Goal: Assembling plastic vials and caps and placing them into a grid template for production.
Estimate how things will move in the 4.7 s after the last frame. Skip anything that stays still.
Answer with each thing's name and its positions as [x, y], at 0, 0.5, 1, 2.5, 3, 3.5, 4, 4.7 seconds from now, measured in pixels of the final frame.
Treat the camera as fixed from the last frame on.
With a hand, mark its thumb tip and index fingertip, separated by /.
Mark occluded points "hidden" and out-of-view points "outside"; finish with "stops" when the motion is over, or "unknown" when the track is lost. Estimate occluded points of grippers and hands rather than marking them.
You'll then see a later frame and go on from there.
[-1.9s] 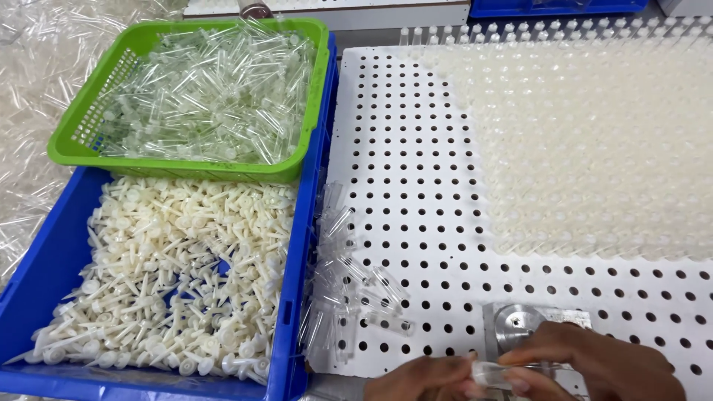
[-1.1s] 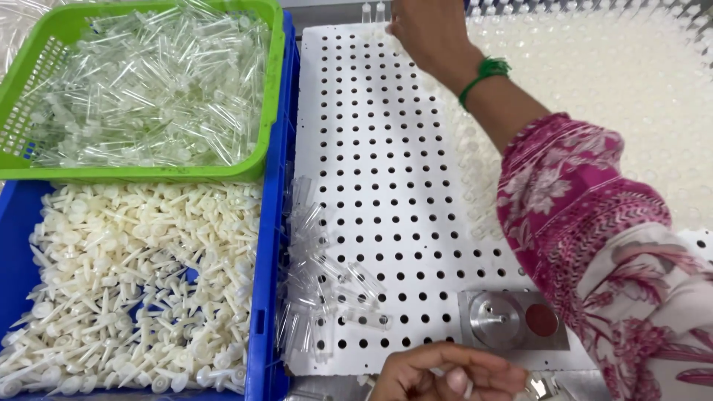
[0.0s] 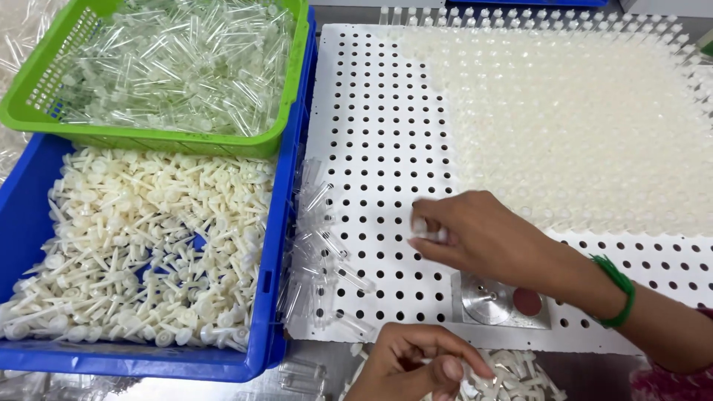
clear plastic vial: [428, 229] [572, 300] [555, 307] [470, 35] hidden hidden hidden hidden
white stemmed cap: hidden [454, 331] [456, 340] [453, 56] hidden hidden hidden hidden
clear plastic vial: hidden hidden hidden hidden hidden hidden [441, 257] [610, 262]
handful of white stemmed caps: hidden hidden hidden hidden hidden hidden [418, 370] [413, 338]
left hand: [463, 355]/[478, 373] [440, 331]/[450, 323] [447, 338]/[455, 336] unknown
right hand: [418, 252]/[429, 239] [562, 318]/[561, 297] [555, 331]/[551, 308] [451, 40]/[463, 40] [404, 52]/[421, 45] [359, 295]/[365, 273] [436, 282]/[436, 260] [594, 275]/[592, 259]

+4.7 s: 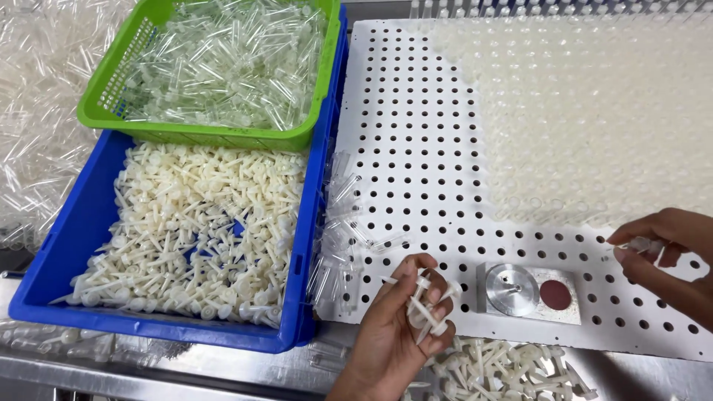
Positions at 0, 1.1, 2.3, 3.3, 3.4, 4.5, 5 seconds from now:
clear plastic vial: [637, 245] [579, 292] [506, 315] [430, 20] hidden hidden hidden
white stemmed cap: hidden [461, 307] [481, 312] hidden hidden hidden hidden
handful of white stemmed caps: [424, 305] [434, 305] [421, 321] [435, 310] [434, 312] [358, 320] [383, 325]
white stemmed cap: hidden hidden hidden hidden hidden [375, 281] [404, 283]
left hand: [402, 264]/[431, 269] [460, 298]/[468, 303] [470, 310]/[468, 312] [423, 283]/[440, 304] [424, 285]/[446, 307] [344, 274]/[363, 279] [388, 280]/[402, 266]
right hand: [620, 257]/[618, 243] [570, 309]/[571, 286] [506, 319]/[507, 297] [420, 24]/[437, 22] [426, 35]/[437, 29] [435, 348]/[441, 321] [457, 273]/[455, 249]

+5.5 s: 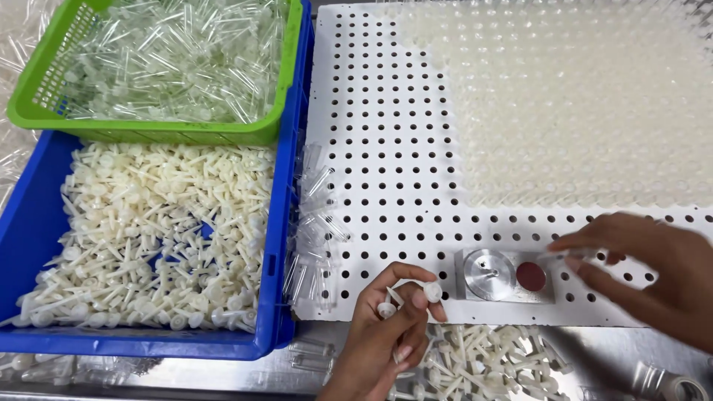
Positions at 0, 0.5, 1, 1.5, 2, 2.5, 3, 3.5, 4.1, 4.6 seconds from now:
handful of white stemmed caps: [390, 309] [396, 316] [402, 314] [383, 347] [393, 314] [428, 326] [392, 314] [390, 312] [391, 316] [391, 322]
clear plastic vial: [573, 255] [554, 277] [483, 307] [456, 304] [428, 16] hidden hidden hidden hidden hidden
white stemmed cap: [432, 292] [450, 306] [456, 313] [431, 308] hidden hidden hidden hidden hidden hidden
clear plastic vial: hidden hidden hidden hidden hidden hidden [397, 217] [551, 255] [518, 296] [481, 309]
white stemmed cap: hidden hidden hidden hidden hidden hidden [438, 319] [438, 296] [450, 308] [449, 313]
left hand: [425, 297]/[431, 281] [443, 307]/[441, 309] [444, 318]/[443, 315] [430, 309]/[426, 302] [402, 283]/[413, 293] [420, 292]/[461, 312] [426, 299]/[444, 311] [430, 302]/[441, 284] [442, 310]/[441, 312] [441, 319]/[441, 316]
right hand: [570, 269]/[560, 248] [554, 298]/[547, 273] [512, 322]/[496, 304] [475, 296]/[470, 280] [417, 21]/[435, 20] [353, 146]/[352, 135] [387, 235]/[390, 217] [539, 264]/[541, 246] [544, 319]/[527, 291] [494, 326]/[480, 304]

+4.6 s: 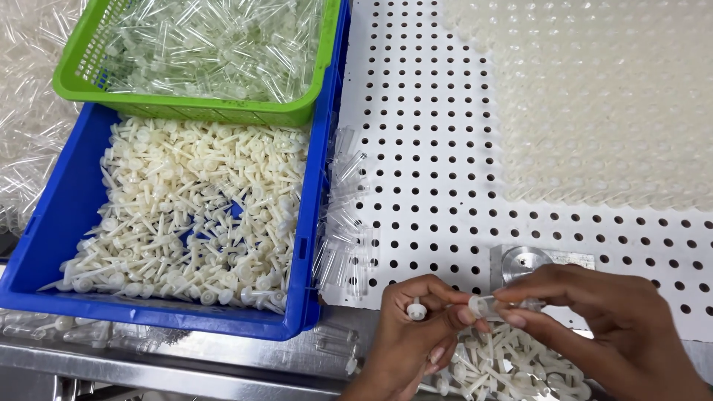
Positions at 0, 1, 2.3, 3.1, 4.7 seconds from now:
clear plastic vial: hidden hidden [593, 258] [515, 300] hidden
left hand: [468, 311]/[468, 308] [437, 293]/[452, 278] [456, 309]/[466, 289] [466, 304]/[467, 304] [446, 310]/[474, 293]
right hand: [523, 323]/[508, 299] [424, 16]/[437, 6] [588, 273]/[587, 247] [552, 321]/[534, 293] [396, 169]/[368, 156]

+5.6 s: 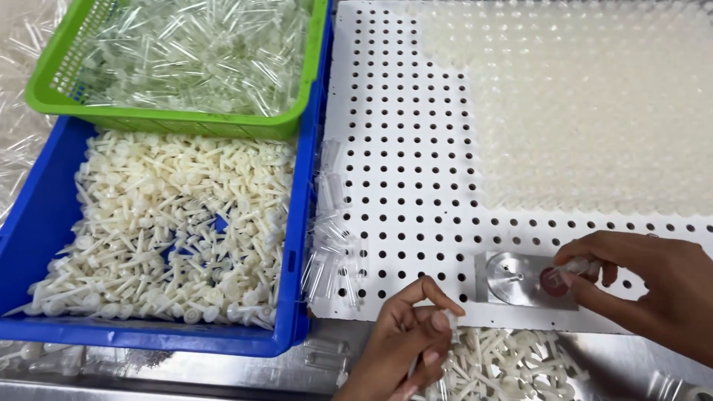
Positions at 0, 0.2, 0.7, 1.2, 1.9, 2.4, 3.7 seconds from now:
clear plastic vial: [573, 268] [575, 274] [496, 307] [480, 312] [422, 47] hidden hidden
white stemmed cap: [449, 320] [454, 326] [462, 313] [461, 315] hidden hidden hidden
left hand: [448, 314]/[456, 317] [453, 322]/[465, 313] [447, 317]/[449, 315] [450, 315]/[450, 318] [420, 294]/[442, 273] [396, 297]/[432, 312] [455, 324]/[453, 323]
right hand: [566, 284]/[567, 264] [568, 293]/[563, 267] [533, 325]/[515, 301] [490, 319]/[489, 299] [413, 53]/[423, 39] [355, 168]/[349, 157] [531, 339]/[516, 311]

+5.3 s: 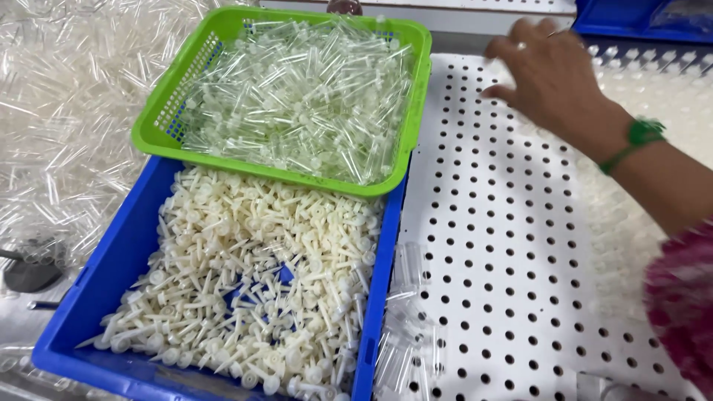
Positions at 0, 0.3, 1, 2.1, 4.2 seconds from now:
right hand: [490, 92]/[505, 52] [471, 297]/[444, 281] outside/[679, 396] outside outside

